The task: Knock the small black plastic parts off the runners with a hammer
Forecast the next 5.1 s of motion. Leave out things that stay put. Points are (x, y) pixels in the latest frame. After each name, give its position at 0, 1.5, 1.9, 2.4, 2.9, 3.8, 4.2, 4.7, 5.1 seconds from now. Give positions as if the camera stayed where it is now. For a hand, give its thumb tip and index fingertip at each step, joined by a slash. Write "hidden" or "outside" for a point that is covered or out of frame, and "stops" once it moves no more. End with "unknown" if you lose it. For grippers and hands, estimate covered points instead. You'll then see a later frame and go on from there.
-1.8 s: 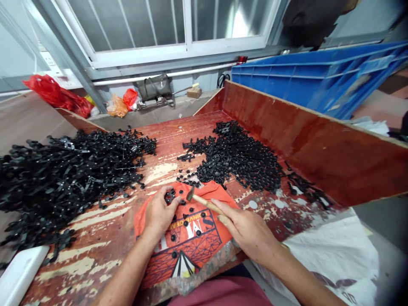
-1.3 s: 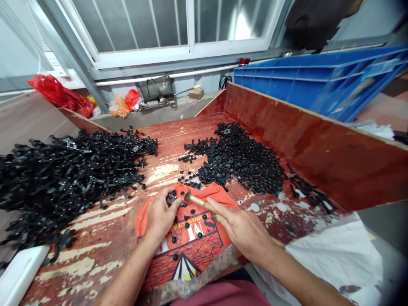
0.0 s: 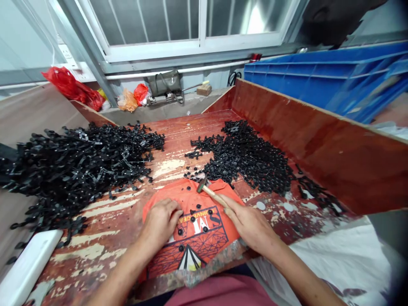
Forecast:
small hammer with wooden handle: (219, 199) (218, 203) (220, 200) (225, 187) (191, 201) (212, 205) (220, 207) (219, 209) (208, 208)
black plastic runner with small parts: (193, 155) (198, 153) (185, 160) (177, 198) (177, 213) (163, 211) stops
left hand: (181, 212)/(181, 215) (196, 157)/(200, 154) (181, 162)/(182, 154) (180, 194)/(175, 191) (184, 208)/(177, 198) (170, 205)/(163, 210) (172, 206)/(164, 212) stops
right hand: (229, 208)/(216, 192) (229, 214)/(219, 199) (228, 209)/(216, 195) (228, 202)/(220, 198) (192, 219)/(194, 220) unknown

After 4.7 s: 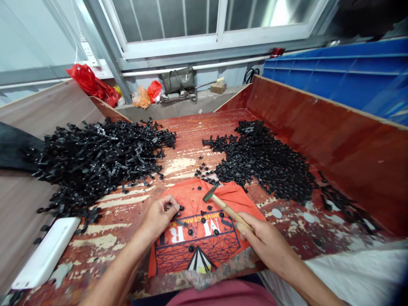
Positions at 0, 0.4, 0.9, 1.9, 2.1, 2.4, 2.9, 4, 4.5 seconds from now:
small hammer with wooden handle: (231, 212) (221, 211) (208, 215) (206, 212) (206, 211) (206, 216) (232, 191) (224, 194) (226, 188)
black plastic runner with small parts: (174, 210) (174, 210) (174, 210) (176, 213) (175, 211) (175, 213) (181, 182) (192, 179) (192, 181)
left hand: (183, 206)/(176, 211) (182, 206)/(176, 211) (181, 205)/(176, 212) (176, 205)/(171, 209) (177, 205)/(171, 209) (177, 209)/(178, 207) (192, 184)/(187, 182) (200, 182)/(198, 181) (199, 181)/(197, 180)
right hand: (238, 223)/(227, 212) (230, 220)/(213, 202) (217, 222)/(202, 204) (218, 221)/(204, 200) (214, 223)/(201, 203) (213, 221)/(200, 202) (241, 200)/(231, 183) (236, 202)/(223, 183) (234, 200)/(224, 181)

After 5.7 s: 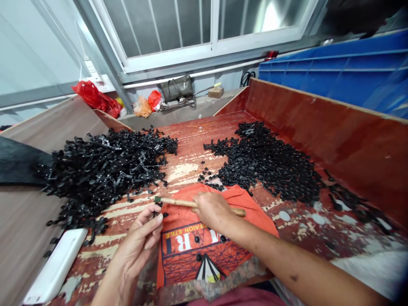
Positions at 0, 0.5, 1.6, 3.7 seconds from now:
small hammer with wooden handle: (194, 205) (231, 200) (224, 207) (232, 211)
black plastic runner with small parts: (157, 214) (181, 202) (187, 202) (183, 204)
left hand: (164, 215)/(160, 211) (192, 202)/(183, 199) (198, 202)/(190, 199) (184, 209)/(183, 208)
right hand: (195, 208)/(198, 206) (239, 207)/(227, 196) (240, 217)/(221, 198) (243, 219)/(226, 200)

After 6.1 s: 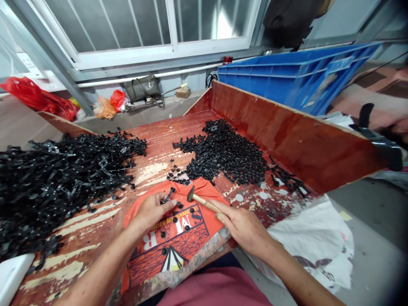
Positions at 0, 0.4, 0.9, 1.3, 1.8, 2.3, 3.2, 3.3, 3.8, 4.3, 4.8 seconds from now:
small hammer with wooden handle: (212, 207) (212, 208) (212, 208) (212, 208) (208, 213) (206, 207) (210, 203) (209, 207) (207, 211) (222, 194) (219, 213)
black plastic runner with small parts: hidden (171, 199) (170, 199) (171, 200) (169, 201) (170, 202) (170, 201) (171, 201) (170, 201) (155, 198) (130, 219)
right hand: (221, 214)/(207, 199) (221, 215)/(207, 201) (221, 215)/(207, 201) (222, 215)/(207, 200) (215, 222)/(203, 205) (218, 219)/(205, 201) (220, 213)/(209, 198) (219, 215)/(208, 200) (218, 219)/(205, 203) (227, 207)/(225, 208) (222, 213)/(221, 217)

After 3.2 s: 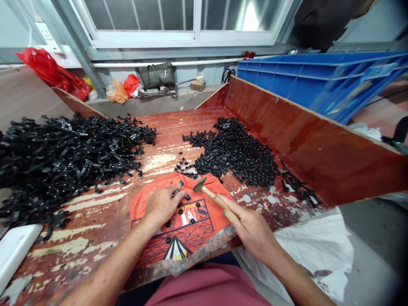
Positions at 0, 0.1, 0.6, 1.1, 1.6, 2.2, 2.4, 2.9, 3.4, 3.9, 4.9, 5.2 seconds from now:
small hammer with wooden handle: (218, 200) (218, 203) (215, 207) (231, 192) (226, 210) (167, 216) (174, 216) (208, 203) (203, 203) (192, 203) (191, 207) (196, 195)
black plastic runner with small parts: (177, 192) (178, 192) (177, 192) (163, 187) (139, 205) (99, 229) (102, 218) (153, 201) (154, 203) (154, 203) (155, 202) (149, 206)
left hand: (183, 191)/(177, 202) (183, 191)/(177, 202) (182, 192)/(177, 201) (172, 190)/(173, 194) (144, 203)/(138, 219) (100, 217)/(102, 229) (108, 209)/(110, 220) (160, 201)/(154, 212) (158, 203)/(151, 215) (160, 202)/(156, 214) (155, 209)/(159, 210) (152, 209)/(155, 201)
right hand: (228, 211)/(218, 195) (228, 212)/(217, 196) (226, 216)/(214, 199) (236, 206)/(233, 206) (229, 211)/(227, 214) (173, 213)/(172, 216) (179, 215)/(177, 217) (218, 210)/(207, 201) (214, 211)/(201, 197) (202, 216)/(190, 199) (202, 216)/(188, 198) (205, 206)/(194, 189)

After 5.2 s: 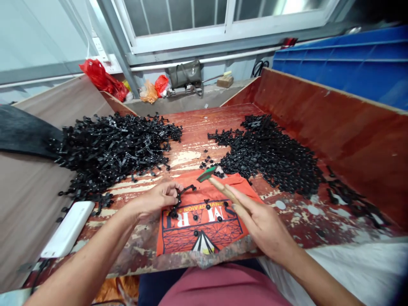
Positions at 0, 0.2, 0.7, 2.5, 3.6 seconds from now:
small hammer with wooden handle: (226, 193) (225, 194) (206, 199) (197, 224) (228, 217)
black plastic runner with small parts: (179, 198) (184, 197) (191, 211) (116, 234) (181, 208)
left hand: (183, 201)/(184, 195) (189, 199)/(184, 189) (192, 206)/(191, 198) (122, 226)/(119, 226) (186, 206)/(185, 215)
right hand: (236, 206)/(223, 187) (226, 208)/(220, 203) (213, 217)/(216, 222) (203, 222)/(195, 218) (243, 234)/(226, 209)

